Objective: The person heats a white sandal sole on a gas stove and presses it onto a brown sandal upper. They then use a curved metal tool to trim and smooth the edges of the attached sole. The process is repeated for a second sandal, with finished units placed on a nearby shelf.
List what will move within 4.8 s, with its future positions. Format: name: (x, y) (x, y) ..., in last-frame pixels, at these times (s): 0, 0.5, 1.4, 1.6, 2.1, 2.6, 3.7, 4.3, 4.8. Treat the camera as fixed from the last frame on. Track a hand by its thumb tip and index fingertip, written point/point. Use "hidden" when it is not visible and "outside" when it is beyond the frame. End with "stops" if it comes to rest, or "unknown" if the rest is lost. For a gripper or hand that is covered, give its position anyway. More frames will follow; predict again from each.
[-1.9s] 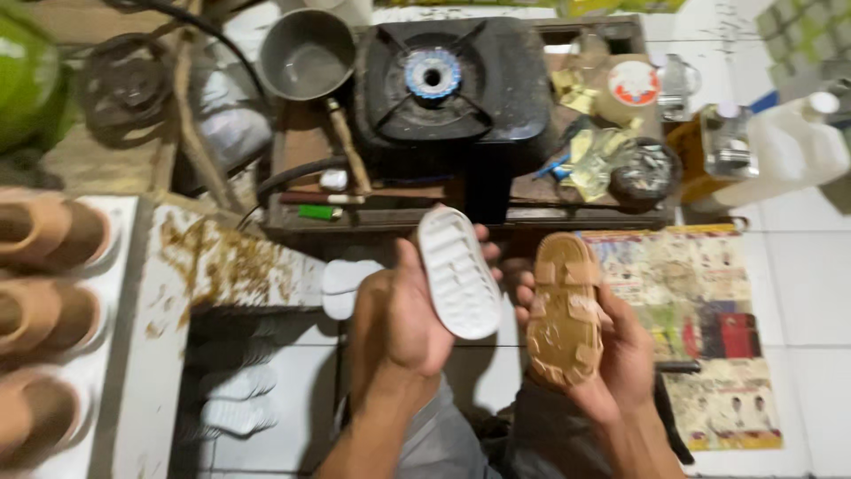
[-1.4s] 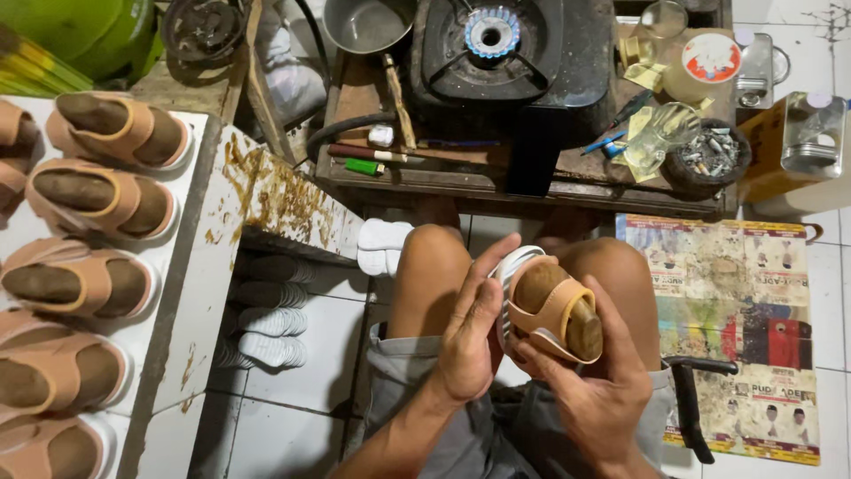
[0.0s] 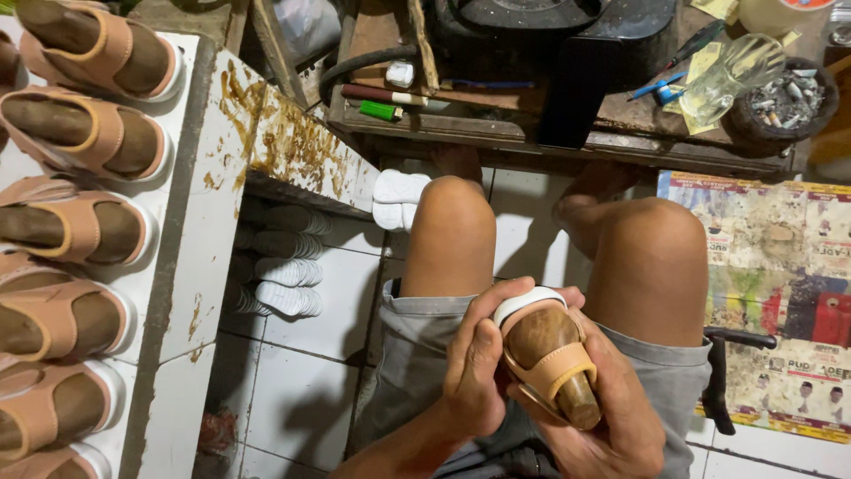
white sandal sole: (521, 302) (524, 308) (569, 364) (612, 371) (563, 428) (552, 405) (573, 412) (594, 249) (582, 246)
brown sandal upper on wooden last: (551, 359) (557, 360) (580, 428) (620, 436) outside (556, 472) (531, 434) (597, 220) (596, 221)
left hand: (485, 323)/(531, 286) (489, 330)/(533, 292) (530, 360)/(566, 340) (540, 441)/(578, 368) (533, 425)/(578, 412) (515, 411)/(548, 412) (527, 408)/(542, 347) (591, 277)/(598, 194) (617, 261)/(611, 199)
right hand: (503, 388)/(586, 332) (516, 395)/(584, 337) (608, 445)/(600, 407) (632, 446)/(658, 390) outside/(606, 427) (558, 477)/(588, 417) outside/(531, 422) (637, 269)/(682, 223) (634, 269)/(646, 232)

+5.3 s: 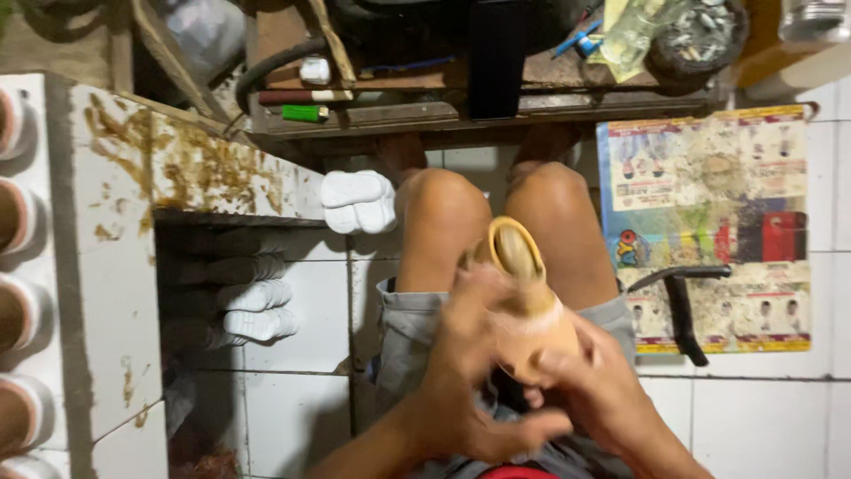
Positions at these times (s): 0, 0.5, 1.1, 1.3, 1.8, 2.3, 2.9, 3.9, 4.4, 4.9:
white sandal sole: (531, 286) (545, 350) (550, 344) (560, 315) (578, 354) (557, 325) (551, 320) (559, 310) (558, 284) (578, 354)
brown sandal upper on wooden last: (529, 303) (512, 370) (514, 361) (538, 354) (580, 432) (523, 332) (519, 325) (532, 322) (541, 318) (532, 360)
curved metal cobbler's hammer: (678, 293) (678, 293) (678, 293) (678, 293) (681, 288) (655, 287) (658, 334) (687, 368) (709, 381) (692, 318)
left hand: (563, 384)/(506, 277) (474, 330)/(508, 290) (521, 372)/(518, 302) (560, 369)/(542, 299) (640, 462)/(592, 398) (512, 312)/(531, 271) (508, 301)/(529, 263) (506, 275)/(521, 248) (455, 281)/(499, 267) (549, 382)/(545, 324)
right hand: (542, 352)/(515, 314) (563, 354)/(561, 296) (571, 365)/(559, 314) (591, 370)/(593, 321) (666, 307)/(677, 257) (616, 285)/(574, 281) (599, 346)/(579, 319) (650, 382)/(602, 357) (693, 369)/(641, 335) (670, 320)/(611, 315)

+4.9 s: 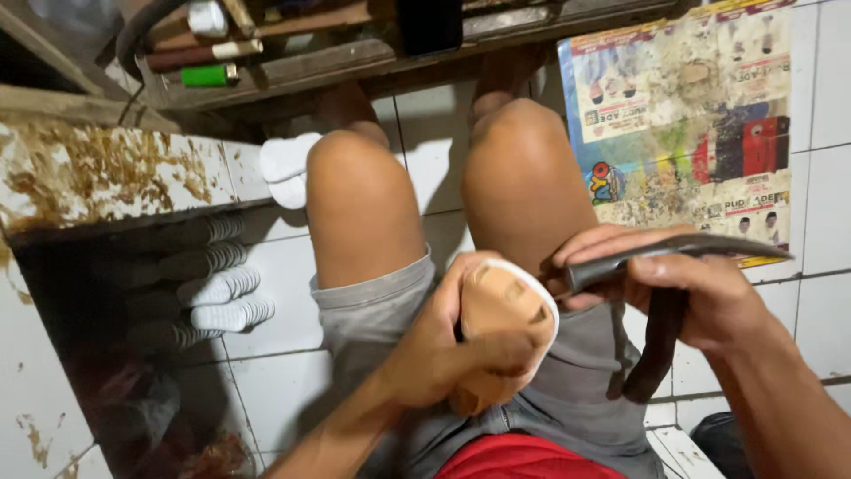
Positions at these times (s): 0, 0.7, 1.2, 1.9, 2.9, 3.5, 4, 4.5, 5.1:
white sandal sole: (549, 313) (534, 281) (538, 276) (532, 271) (541, 286) stops
brown sandal upper on wooden last: (500, 326) (488, 305) (494, 308) (516, 308) (496, 310) (492, 301) stops
curved metal cobbler's hammer: (672, 259) (631, 281) (638, 302) (656, 194) (661, 302) (687, 322) (626, 358) (638, 347) (690, 317)
left hand: (520, 350)/(512, 283) (488, 279)/(504, 251) (495, 282)/(501, 254) (545, 336)/(525, 288) (489, 269)/(508, 257) (476, 255)/(510, 249) (489, 253)/(514, 239) (494, 256)/(516, 239) (482, 255)/(510, 238)
right hand: (647, 263)/(583, 262) (553, 301)/(553, 250) (560, 294)/(561, 253) (616, 261)/(572, 262) (607, 337)/(577, 312) (634, 315)/(605, 278) (570, 352)/(566, 284) (581, 349)/(583, 281) (639, 344)/(610, 287)

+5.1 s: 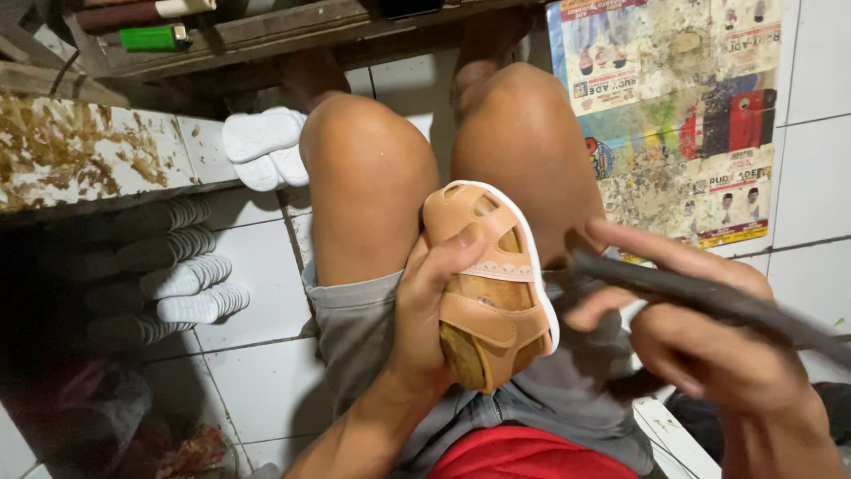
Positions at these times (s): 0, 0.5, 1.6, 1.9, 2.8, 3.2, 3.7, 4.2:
white sandal sole: (537, 266) (533, 262) (523, 224) (533, 248) (536, 235) (526, 221) (529, 228) (527, 246)
brown sandal upper on wooden last: (484, 285) (483, 279) (480, 272) (481, 280) (488, 282) (500, 272) (497, 277) (523, 281)
curved metal cobbler's hammer: (691, 298) (671, 311) (678, 310) (670, 273) (688, 297) (700, 236) (691, 271) (697, 228)
left hand: (470, 236)/(499, 217) (465, 229)/(504, 214) (490, 245)/(495, 225) (484, 248)/(496, 227) (503, 239)/(496, 220) (534, 284)/(512, 250) (522, 277)/(504, 244) (548, 305)/(524, 264)
right hand: (635, 326)/(603, 266) (629, 325)/(573, 300) (594, 319)/(565, 288) (610, 287)/(565, 278) (611, 298)/(574, 269) (628, 266)/(576, 245) (614, 288)/(578, 260) (620, 269)/(571, 256)

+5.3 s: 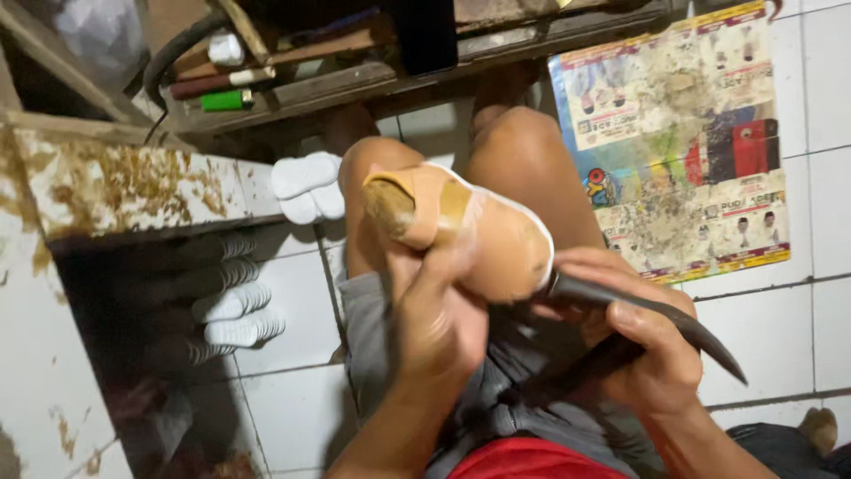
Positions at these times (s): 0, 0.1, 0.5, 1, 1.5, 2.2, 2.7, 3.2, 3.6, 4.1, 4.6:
white sandal sole: (499, 198) (491, 192) (489, 195) (481, 203) (489, 205) (514, 195) (494, 219) (484, 218) (485, 212) (502, 236) (498, 243)
brown sandal upper on wooden last: (459, 229) (459, 225) (454, 219) (452, 230) (455, 233) (485, 235) (459, 247) (452, 240) (451, 237) (468, 261) (462, 257)
curved metal cobbler's hammer: (645, 315) (642, 317) (639, 307) (645, 287) (638, 265) (623, 247) (648, 292) (636, 316) (631, 272) (663, 263) (635, 280)
left hand: (464, 247)/(417, 180) (462, 217)/(413, 174) (468, 208)/(393, 173) (483, 236)/(394, 175) (506, 259)/(412, 190) (529, 268)/(462, 178) (475, 235)/(424, 177) (472, 239)/(400, 178) (498, 262)/(408, 193) (465, 270)/(429, 173) (457, 251)/(459, 188)
right hand: (620, 307)/(569, 271) (617, 307)/(570, 263) (577, 289)/(568, 253) (596, 305)/(561, 280) (586, 297)/(561, 274) (573, 284)/(552, 255) (612, 307)/(563, 281) (592, 323)/(555, 292) (582, 307)/(552, 284) (616, 294)/(573, 278) (576, 305)/(552, 281)

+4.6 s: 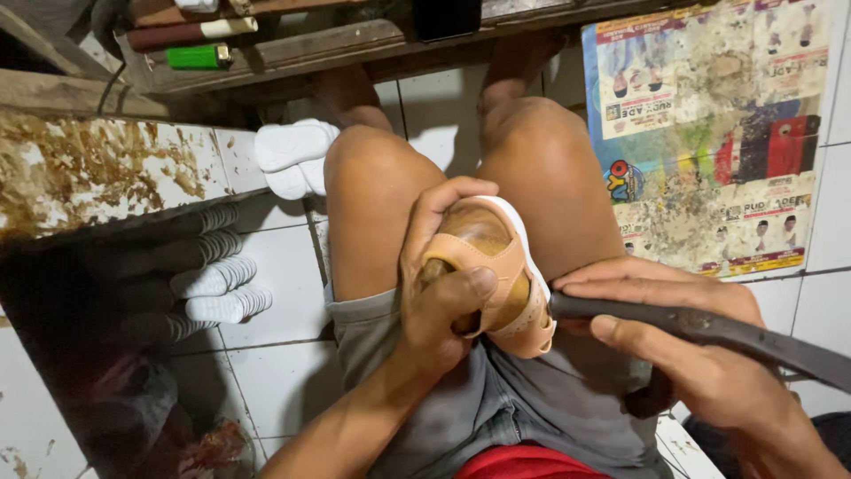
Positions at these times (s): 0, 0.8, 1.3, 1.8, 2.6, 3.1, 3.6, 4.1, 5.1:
white sandal sole: (531, 263) (533, 250) (539, 276) (543, 258) (572, 248) (611, 250) (622, 334) (627, 360) (679, 212)
brown sandal upper on wooden last: (487, 277) (491, 281) (499, 294) (501, 285) (591, 317) (629, 314) (619, 397) (616, 419) (686, 165)
curved metal cobbler's hammer: (691, 325) (669, 264) (689, 304) (681, 269) (684, 190) (733, 260) (733, 260) (733, 260) hidden
left hand: (484, 276)/(484, 189) (494, 280)/(504, 201) (488, 265)/(512, 205) (531, 306)/(519, 217) (665, 428)/(586, 224) (718, 435)/(648, 229) outside/(673, 354) outside/(679, 376) (675, 265)/(700, 146)
right hand: (603, 326)/(575, 294) (606, 287)/(568, 271) (611, 327)/(576, 293) (613, 291)/(581, 258) (659, 194)/(675, 163) (649, 382)/(715, 280) (611, 475)/(627, 280) outside/(619, 296) (682, 214)/(690, 134)

